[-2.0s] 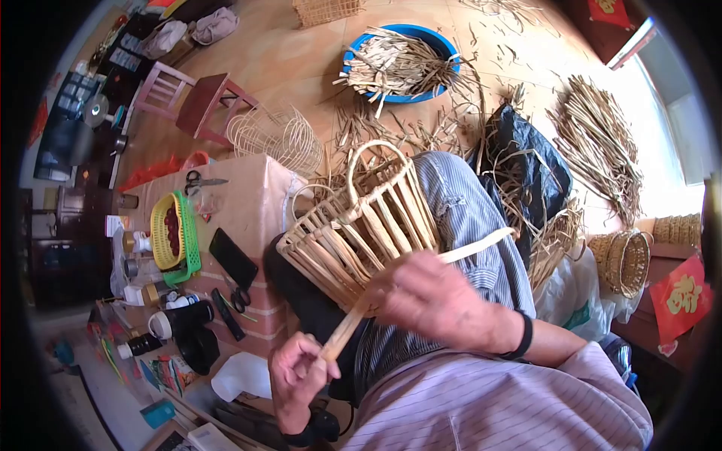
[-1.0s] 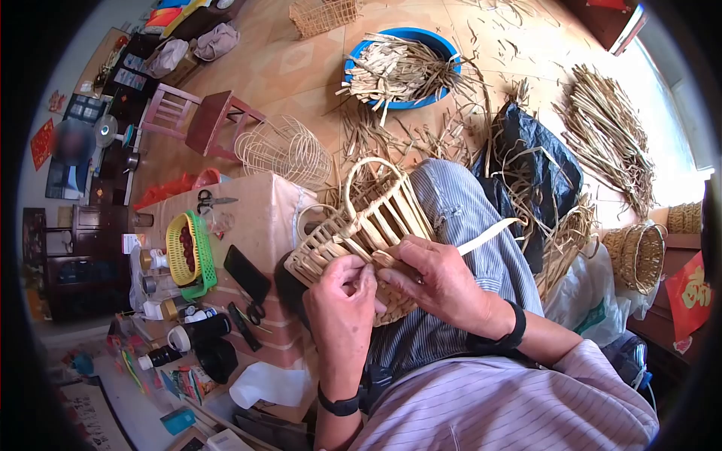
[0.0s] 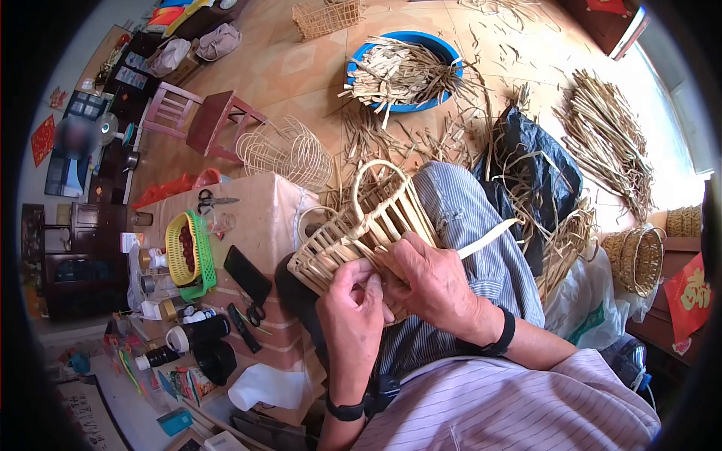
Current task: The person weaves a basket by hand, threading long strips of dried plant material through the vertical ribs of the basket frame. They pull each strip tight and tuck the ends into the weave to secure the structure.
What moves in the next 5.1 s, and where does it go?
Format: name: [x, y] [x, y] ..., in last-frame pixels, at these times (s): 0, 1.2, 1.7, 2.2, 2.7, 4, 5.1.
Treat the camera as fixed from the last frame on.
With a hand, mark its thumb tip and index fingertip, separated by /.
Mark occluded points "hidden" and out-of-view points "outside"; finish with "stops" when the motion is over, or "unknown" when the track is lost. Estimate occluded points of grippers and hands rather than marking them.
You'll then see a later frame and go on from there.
woven basket with two loop handles: [363, 239] [359, 241] [358, 244] [357, 244] [359, 244] [373, 248] [391, 238]
long dried reed strip: [472, 248] [466, 251] [466, 254] [473, 252] [471, 254] [488, 256] [488, 235]
left hand: [376, 277]/[376, 266] [375, 283]/[375, 265] [374, 279]/[373, 264] [378, 268]/[371, 269] [370, 276]/[373, 276] [374, 296]/[358, 298] [398, 292]/[416, 276]
right hand: [391, 280]/[390, 257] [393, 275]/[400, 267] [384, 286]/[396, 276] [393, 278]/[399, 268] [389, 281]/[396, 271] [427, 302]/[429, 284] [444, 290]/[446, 278]

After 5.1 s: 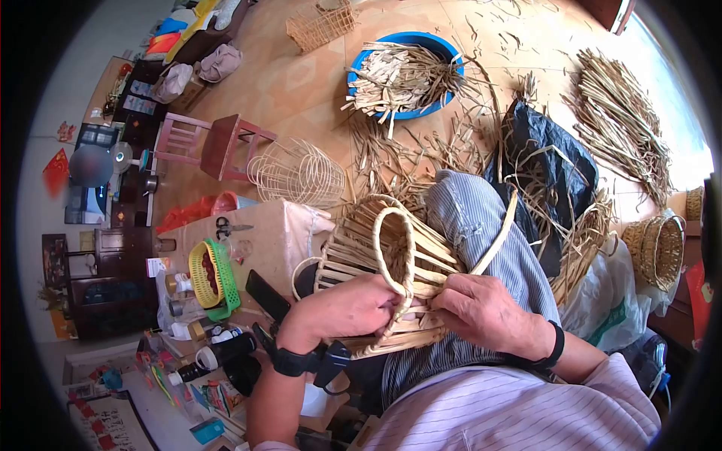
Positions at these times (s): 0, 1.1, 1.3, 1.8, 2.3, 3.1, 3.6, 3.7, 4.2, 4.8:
woven basket with two loop handles: [386, 271] [399, 280] [402, 280] [407, 283] [394, 277] [397, 282] [395, 285] [393, 286] [388, 284] [376, 293]
long dried reed strip: [485, 259] [490, 254] [493, 250] [505, 240] [499, 245] [509, 254] [512, 251] [511, 252] [520, 268] [504, 284]
left hand: [398, 318]/[417, 300] [390, 292]/[388, 296] [391, 277]/[394, 287] [397, 298]/[392, 283] [424, 291]/[402, 296] [417, 309]/[409, 282] [419, 313]/[414, 273] [415, 314]/[416, 277] [414, 310]/[408, 284] [386, 310]/[391, 288]
right hand: [442, 315]/[442, 306] [444, 326]/[446, 305] [453, 312]/[455, 297] [448, 298]/[449, 280] [443, 300]/[438, 281] [445, 291]/[436, 280] [447, 295]/[441, 284] [444, 298]/[439, 285] [446, 306]/[445, 294] [426, 316]/[420, 299]

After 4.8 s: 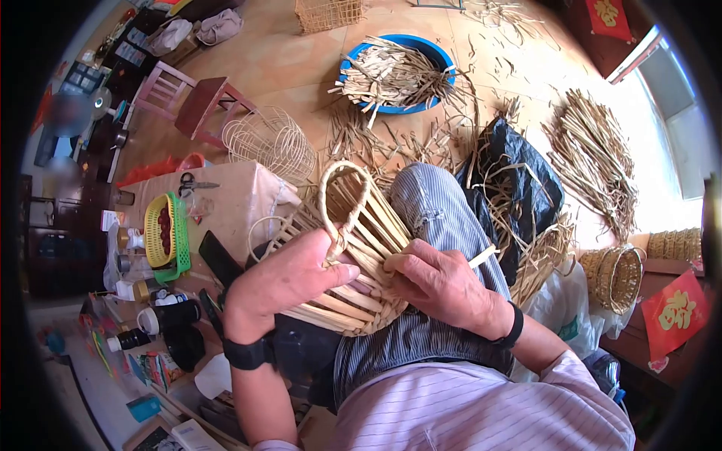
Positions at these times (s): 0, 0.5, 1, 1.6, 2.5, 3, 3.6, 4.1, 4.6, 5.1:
long dried reed strip: [478, 259] [470, 272] [461, 279] [403, 298] [396, 291] [470, 233] [471, 231] [467, 239] [464, 244] [462, 238]
left hand: [358, 272]/[363, 252] [355, 260]/[357, 245] [348, 255]/[347, 231] [351, 257]/[343, 251] [362, 259]/[351, 247] [358, 261]/[348, 251] [362, 258]/[349, 235] [359, 254]/[351, 224] [354, 296]/[330, 222] [350, 291]/[329, 222]
right hand: [395, 286]/[393, 266] [390, 295]/[397, 285] [383, 295]/[377, 284] [408, 294]/[406, 281] [400, 281]/[412, 267] [394, 290]/[399, 278] [399, 280]/[413, 270] [387, 282]/[394, 267] [391, 295]/[393, 279] [388, 287]/[391, 277]

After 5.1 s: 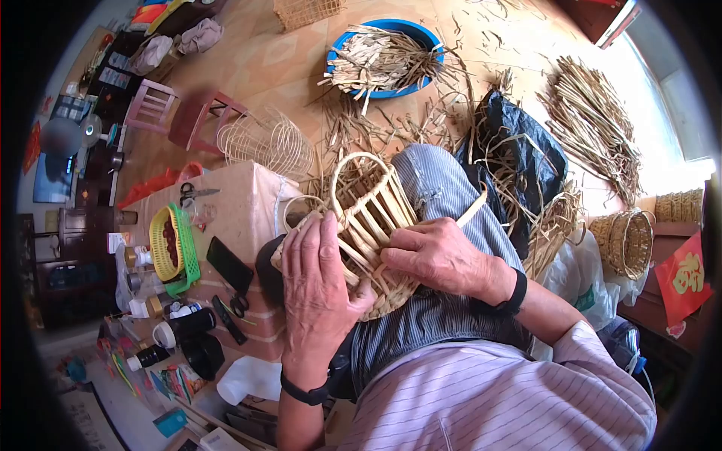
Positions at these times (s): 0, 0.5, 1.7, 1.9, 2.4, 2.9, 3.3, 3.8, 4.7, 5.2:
woven basket with two loop handles: [355, 239] [360, 237] [338, 261] [343, 259] [346, 259] [346, 256] [347, 254] [346, 246] stops
long dried reed strip: [469, 213] [477, 213] [457, 235] [458, 240] [399, 247] [423, 288] [438, 231] [408, 274] [387, 304] [401, 296]
left hand: [362, 280]/[331, 210] [371, 246]/[350, 231] [353, 243]/[350, 241] [367, 237]/[361, 246] [361, 236]/[357, 242] [364, 246]/[351, 248] [365, 242]/[371, 241] [363, 243]/[375, 233] [363, 245]/[373, 233] [327, 215]/[347, 223]
right hand: [399, 271]/[401, 261] [403, 265]/[409, 247] [382, 254]/[377, 246] [379, 266]/[370, 255] [393, 262]/[397, 243] [459, 301]/[440, 298] [526, 142]/[504, 149] [387, 253]/[386, 236] [398, 286]/[378, 254] [394, 278]/[384, 255]

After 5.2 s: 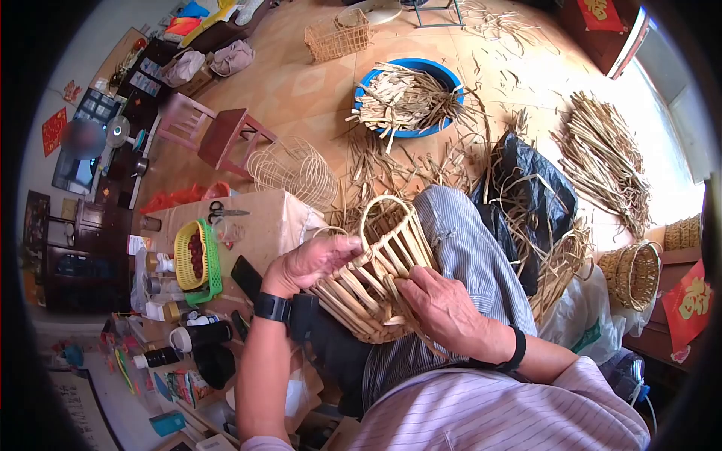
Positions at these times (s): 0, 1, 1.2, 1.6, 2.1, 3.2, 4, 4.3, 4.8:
long dried reed strip: [413, 321] [427, 328] [431, 298] [320, 259] [306, 268] [413, 298] [402, 297] [434, 296] [454, 276]
left hand: [353, 246]/[369, 254] [377, 255]/[385, 263] [364, 260]/[355, 259] [304, 239]/[306, 239] [294, 227]/[291, 220] [396, 273]/[401, 263] [388, 285]/[394, 266] [386, 282]/[392, 264] [390, 290]/[405, 271]
right hand: [408, 306]/[400, 284] [403, 287]/[402, 276] [401, 291]/[398, 276] [414, 280]/[417, 270] [425, 283]/[427, 265] [417, 284]/[420, 266] [413, 289]/[411, 275] [464, 305]/[468, 300] [491, 273]/[487, 238]

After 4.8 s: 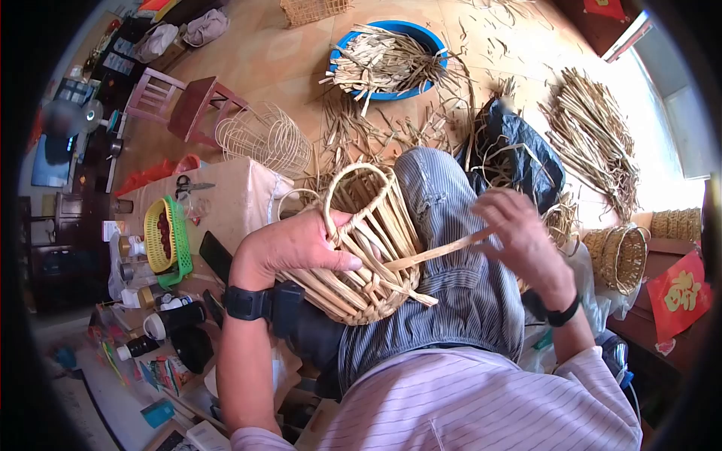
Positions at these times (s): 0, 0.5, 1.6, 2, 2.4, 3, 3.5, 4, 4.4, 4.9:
woven basket with two loop handles: [352, 250] [348, 249] [340, 254] [347, 249] [337, 256] [335, 256] [339, 253] [345, 249] [351, 243] [377, 227]
long dried reed strip: [434, 251] [397, 267] [423, 247] [441, 236] [451, 231] [446, 233] [450, 232] [461, 228] [471, 223] [500, 228]
left hand: [360, 269]/[379, 246] [347, 278]/[366, 254] [357, 272]/[362, 251] [356, 267]/[364, 253] [354, 268]/[365, 246] [347, 271]/[360, 252] [343, 277]/[367, 240] [346, 276]/[366, 241] [347, 278]/[364, 252] [322, 275]/[339, 254]
right hand: [476, 249]/[473, 210] [418, 264]/[416, 256] [415, 300]/[410, 296] [398, 279]/[405, 275] [371, 271]/[381, 260] [380, 274]/[368, 252] [381, 273]/[366, 248] [394, 263]/[399, 251] [392, 256]/[398, 251] [424, 259]/[427, 250]

